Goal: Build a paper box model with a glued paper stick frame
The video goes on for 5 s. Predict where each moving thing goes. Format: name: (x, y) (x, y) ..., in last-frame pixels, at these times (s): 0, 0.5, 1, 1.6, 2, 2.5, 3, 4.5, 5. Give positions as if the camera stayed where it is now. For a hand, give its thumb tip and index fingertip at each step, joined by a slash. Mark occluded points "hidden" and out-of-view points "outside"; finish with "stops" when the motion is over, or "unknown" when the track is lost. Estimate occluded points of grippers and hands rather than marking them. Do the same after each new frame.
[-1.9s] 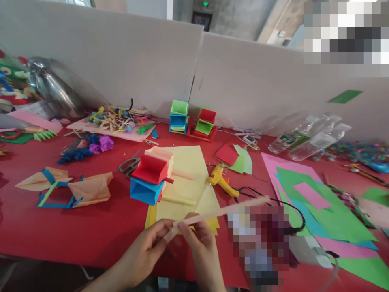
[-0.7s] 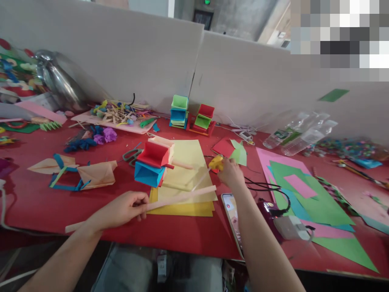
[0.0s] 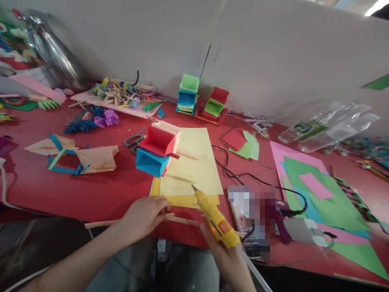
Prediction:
yellow hot glue gun: (216, 218) (192, 232) (184, 233) (187, 233) (237, 199) (211, 175) (212, 163) stops
peach paper strip: (119, 221) (121, 211) (120, 212) (120, 212) (121, 213) (113, 214) (114, 215) (111, 211) (113, 212)
peach paper strip: (191, 222) (191, 222) (191, 222) (191, 222) (191, 222) (191, 222) (191, 222) (201, 214) (201, 213)
left hand: (172, 214)/(168, 214) (161, 202)/(162, 205) (163, 201)/(167, 203) (161, 203)/(166, 205) (160, 201)/(163, 204) (155, 199)/(157, 201) (155, 199)/(157, 200) (157, 209)/(163, 214) (161, 212)/(162, 215)
right hand: (204, 226)/(203, 216) (185, 235)/(187, 231) (178, 237)/(188, 246) (181, 236)/(191, 247) (229, 202)/(231, 195) (213, 185)/(217, 178) (213, 173)/(219, 161) (181, 213)/(182, 215) (180, 210)/(182, 214)

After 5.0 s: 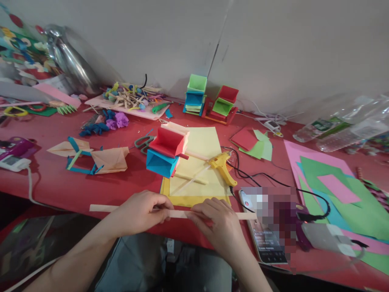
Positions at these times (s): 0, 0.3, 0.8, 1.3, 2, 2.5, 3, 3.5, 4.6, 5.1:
peach paper strip: (126, 211) (128, 213) (127, 215) (128, 215) (173, 204) (178, 204) hidden hidden (136, 223) (124, 230)
peach paper strip: (213, 215) (214, 217) (215, 219) (219, 222) (228, 187) (234, 181) (224, 176) (225, 173) (220, 228) (233, 257)
left hand: (172, 213)/(173, 216) (174, 214)/(172, 218) (174, 215)/(174, 219) (175, 218)/(174, 221) (181, 204)/(181, 213) (184, 204)/(185, 212) (184, 200)/(184, 208) (186, 200)/(186, 207) (187, 223)/(185, 232) (183, 238)/(180, 242)
right hand: (191, 212)/(193, 216) (190, 213)/(192, 217) (181, 215)/(179, 217) (182, 215)/(181, 221) (178, 213)/(175, 213) (186, 213)/(183, 214) (208, 227)/(204, 241) (201, 229)/(192, 231) unknown

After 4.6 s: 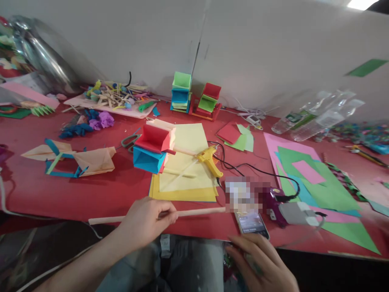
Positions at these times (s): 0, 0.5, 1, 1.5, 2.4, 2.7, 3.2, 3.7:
peach paper strip: (125, 219) (113, 226) (103, 218) (102, 215) (109, 219) (112, 220) (113, 221) (116, 224)
peach paper strip: (204, 212) (215, 231) (195, 192) (190, 175) (199, 185) (202, 189) (201, 188) (207, 191)
left hand: (176, 213)/(174, 222) (173, 228)/(170, 232) (158, 202)/(157, 210) (153, 193)/(151, 201) (161, 199)/(159, 208) (163, 202)/(163, 210) (164, 202)/(164, 210) (166, 204)/(164, 215)

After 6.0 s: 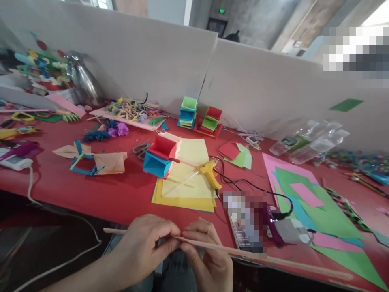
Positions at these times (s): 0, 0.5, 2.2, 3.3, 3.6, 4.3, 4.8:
peach paper strip: (126, 232) hidden (177, 229) (173, 162) (172, 163) (162, 170) (168, 195)
peach paper strip: (255, 256) (220, 178) (243, 171) (250, 201) (250, 200) (242, 194) (227, 218)
left hand: (180, 240)/(177, 243) (179, 204)/(177, 209) (142, 204)/(146, 197) (215, 188)/(214, 179) (208, 179)/(203, 180) (186, 176)/(185, 170) (157, 182)/(166, 182)
right hand: (183, 244)/(181, 235) (214, 214)/(199, 212) (211, 195)/(216, 187) (229, 195)/(235, 193) (217, 190)/(217, 190) (213, 190)/(211, 188) (211, 222)/(210, 217)

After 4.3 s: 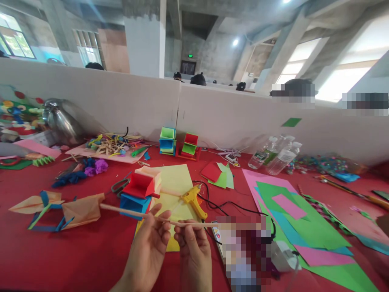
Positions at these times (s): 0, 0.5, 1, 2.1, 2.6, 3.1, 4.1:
peach paper strip: (134, 213) (142, 242) (139, 243) (136, 232) (135, 222) (168, 159) (169, 175)
peach paper strip: (216, 225) (205, 258) outside outside outside (173, 254) (181, 201)
left hand: (159, 215)/(160, 207) (130, 228)/(140, 226) (147, 241)/(155, 227) (154, 254)/(157, 245) (140, 280)/(155, 242) (173, 174)/(176, 167) (178, 192)/(178, 185)
right hand: (188, 226)/(187, 224) (190, 267)/(189, 261) outside/(155, 284) (159, 290)/(152, 272) outside (176, 226)/(161, 217) (177, 212)/(173, 213)

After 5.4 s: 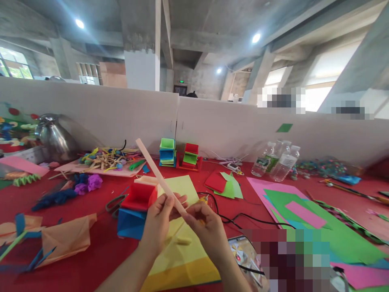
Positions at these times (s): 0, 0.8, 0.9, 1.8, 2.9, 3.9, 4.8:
peach paper strip: (160, 178) (160, 174) (160, 174) (176, 181) (194, 207) (182, 221) (187, 216)
left hand: (175, 194)/(178, 197) (173, 196)/(177, 197) (172, 195)/(175, 196) (180, 201)/(182, 206) (195, 213)/(196, 225) (189, 209)/(191, 221) (194, 216)/(198, 219)
right hand: (184, 213)/(186, 215) (181, 217)/(186, 212) (180, 218)/(182, 214) (187, 212)/(185, 208) (194, 204)/(191, 198) (189, 210)/(185, 202) (193, 204)/(192, 207)

